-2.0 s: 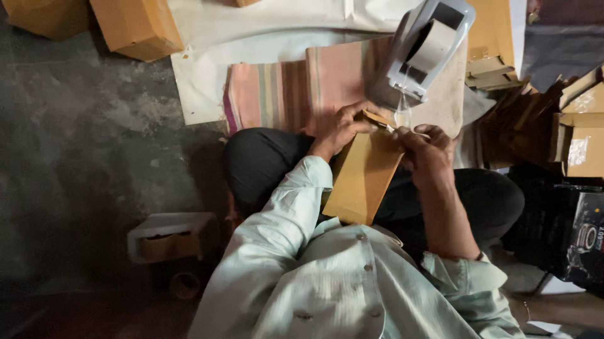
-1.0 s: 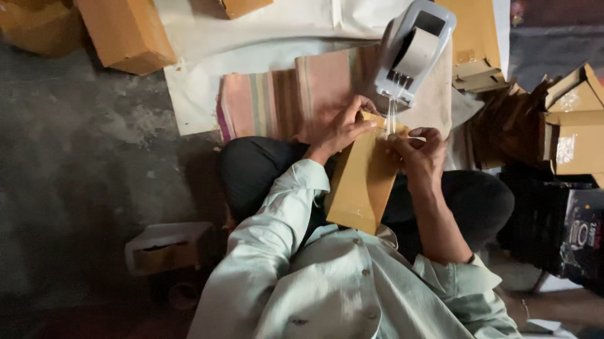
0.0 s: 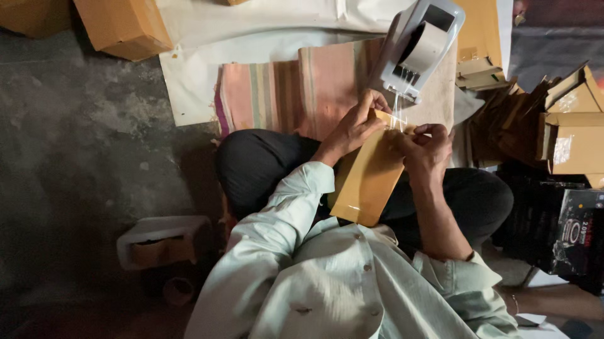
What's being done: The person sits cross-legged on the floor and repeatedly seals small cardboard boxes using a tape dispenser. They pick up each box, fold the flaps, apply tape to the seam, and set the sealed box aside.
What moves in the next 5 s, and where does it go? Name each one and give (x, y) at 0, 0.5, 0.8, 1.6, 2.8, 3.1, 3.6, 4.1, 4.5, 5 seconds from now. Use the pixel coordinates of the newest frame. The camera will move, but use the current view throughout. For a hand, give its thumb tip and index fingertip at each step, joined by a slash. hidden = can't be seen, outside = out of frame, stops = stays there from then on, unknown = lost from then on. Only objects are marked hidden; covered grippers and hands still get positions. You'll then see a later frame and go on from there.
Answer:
small brown cardboard box: (370, 169) (368, 169) (373, 166) (367, 174) (369, 196) (365, 197) (384, 194) (370, 177) (378, 178) (385, 163)
left hand: (384, 121)/(381, 104) (384, 120)/(379, 103) (384, 119)/(382, 101) (404, 109)/(394, 118) (388, 165)/(381, 160) (385, 172)/(383, 149) (395, 194)/(378, 181) (351, 117)/(338, 127) (349, 119)/(331, 128) (328, 119)/(321, 127)
right hand: (396, 134)/(418, 132) (390, 135)/(420, 128) (389, 145)/(405, 143) (387, 136)/(393, 127) (368, 190)/(385, 172) (364, 194)/(378, 179) (358, 202)/(370, 181) (346, 202)/(390, 145) (355, 199)/(401, 157) (440, 163)/(453, 155)

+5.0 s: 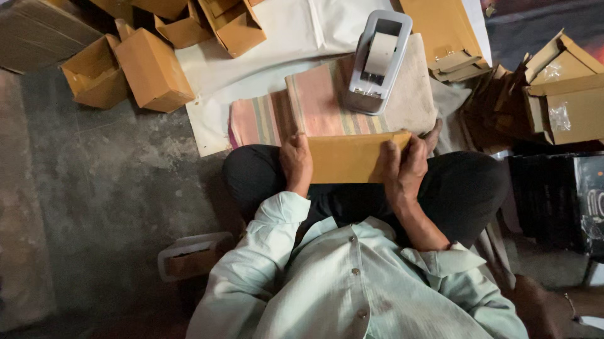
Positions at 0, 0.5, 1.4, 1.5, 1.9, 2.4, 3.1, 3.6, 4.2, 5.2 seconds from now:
small brown cardboard box: (354, 158) (353, 158) (352, 152) (352, 154) (345, 154) (335, 153) (338, 146) (339, 148) (332, 159) (356, 145)
left hand: (301, 132)/(303, 142) (296, 133)/(300, 149) (292, 135)/(300, 143) (292, 137)/(301, 148) (289, 135)/(297, 143) (382, 178)/(394, 126) (378, 167)/(368, 127) (375, 180)/(364, 137) (383, 167)/(379, 111) (355, 164)/(342, 122)
right hand: (392, 145)/(405, 138) (392, 150)/(407, 132) (394, 137)/(406, 123) (398, 134)/(401, 119) (391, 131)/(381, 121) (386, 149)/(375, 130) (385, 171)/(368, 139) (368, 172)/(362, 143) (363, 144)/(385, 110) (394, 126)/(395, 116)

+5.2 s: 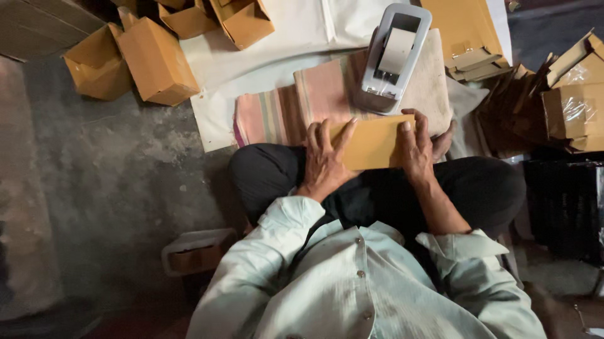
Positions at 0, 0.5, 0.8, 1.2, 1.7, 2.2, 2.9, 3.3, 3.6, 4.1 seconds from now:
small brown cardboard box: (368, 142) (366, 133) (368, 132) (371, 129) (374, 127) (371, 130) (368, 132) (369, 134) (370, 136) (496, 61)
left hand: (366, 162)/(355, 119) (335, 115)/(317, 96) (320, 112)/(328, 109) (334, 108)/(332, 106) (333, 104)/(335, 103) (331, 106)/(333, 107) (330, 108)/(332, 111) (330, 111)/(332, 113) (331, 114)/(333, 115) (315, 111)/(328, 121)
right hand: (408, 123)/(410, 113) (417, 119)/(413, 108) (417, 117)/(407, 110) (417, 112)/(413, 105) (414, 112)/(415, 108) (414, 114)/(415, 105) (411, 117)/(413, 109) (410, 119)/(415, 110) (411, 120)/(411, 111) (516, 91)/(508, 88)

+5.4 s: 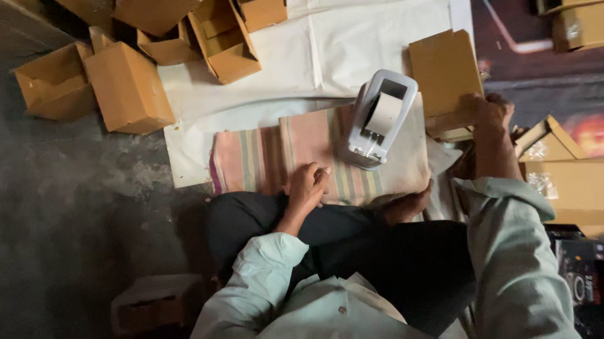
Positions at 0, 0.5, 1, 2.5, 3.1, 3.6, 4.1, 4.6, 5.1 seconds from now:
small brown cardboard box: (445, 81) (506, 316) (390, 264) (363, 266) (357, 259) (353, 246) (356, 235) (369, 232) (371, 238)
grey tape dispenser: (380, 118) (380, 118) (380, 118) (380, 118) (380, 118) (381, 127) (375, 122) (363, 120) (365, 119)
left hand: (328, 170)/(325, 175) (401, 222)/(383, 183) (352, 208)/(355, 197) (344, 189)/(345, 177) (358, 192)/(349, 177) (367, 183)/(352, 144) (368, 182)/(354, 145) (370, 185)/(344, 142) (366, 179)/(353, 149)
right hand: (476, 92)/(474, 95) (480, 185)/(479, 175) (412, 198)/(414, 177) (386, 197)/(379, 189) (378, 196)/(387, 182) (406, 135)/(405, 114) (397, 137)/(402, 107) (391, 132)/(392, 105) (387, 134)/(386, 107)

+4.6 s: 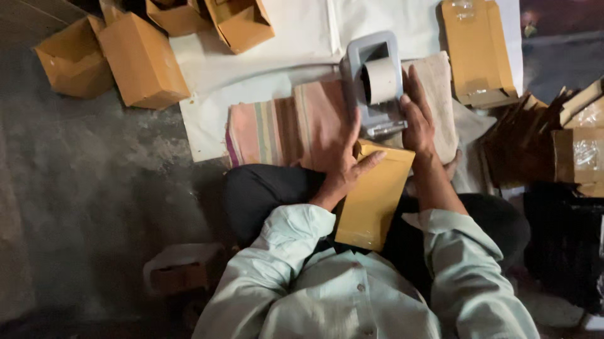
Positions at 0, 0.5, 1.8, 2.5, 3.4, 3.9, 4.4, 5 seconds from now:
small brown cardboard box: (374, 196) (374, 197) (383, 201) (378, 196) (378, 194) (381, 195) (384, 197) (388, 214)
left hand: (383, 155)/(357, 110) (379, 150)/(367, 119) (380, 152)/(374, 143) (365, 145)/(369, 139) (363, 142)/(363, 139) (372, 148)/(365, 139) (371, 146)/(372, 144) (372, 135)/(385, 141)
right hand: (407, 98)/(410, 68) (403, 101)/(403, 71) (387, 115)/(393, 116) (394, 150)/(411, 144) (387, 152)/(412, 149) (386, 155)/(416, 157) (387, 146)/(385, 152) (389, 159)/(390, 171)

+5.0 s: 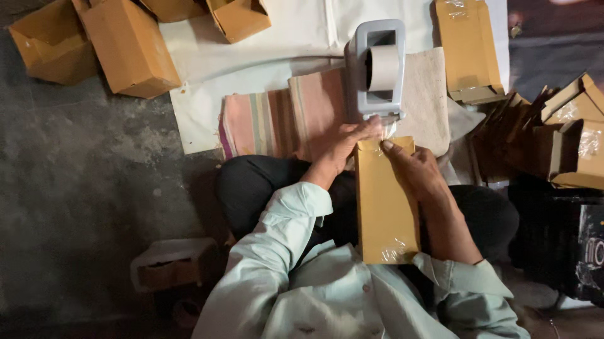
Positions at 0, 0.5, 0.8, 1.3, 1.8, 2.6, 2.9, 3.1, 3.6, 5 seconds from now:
small brown cardboard box: (388, 200) (388, 208) (385, 206) (385, 206) (391, 217) (393, 214) (390, 215) (394, 214) (389, 185) (379, 153)
left hand: (372, 121)/(383, 127) (377, 120)/(384, 122) (388, 130)/(390, 131) (384, 137)/(385, 139) (377, 160)/(377, 138) (409, 198)/(382, 181) (412, 185)/(382, 176) (391, 167)/(369, 161) (329, 150)/(331, 158) (341, 130)/(334, 131)
right hand: (391, 144)/(390, 156) (391, 151)/(399, 162) (386, 154)/(385, 158) (385, 154)/(384, 149) (381, 209)/(402, 189) (381, 224)/(401, 200) (382, 231)/(399, 203) (422, 217)/(416, 193) (456, 186)/(443, 186) (433, 133)/(422, 127)

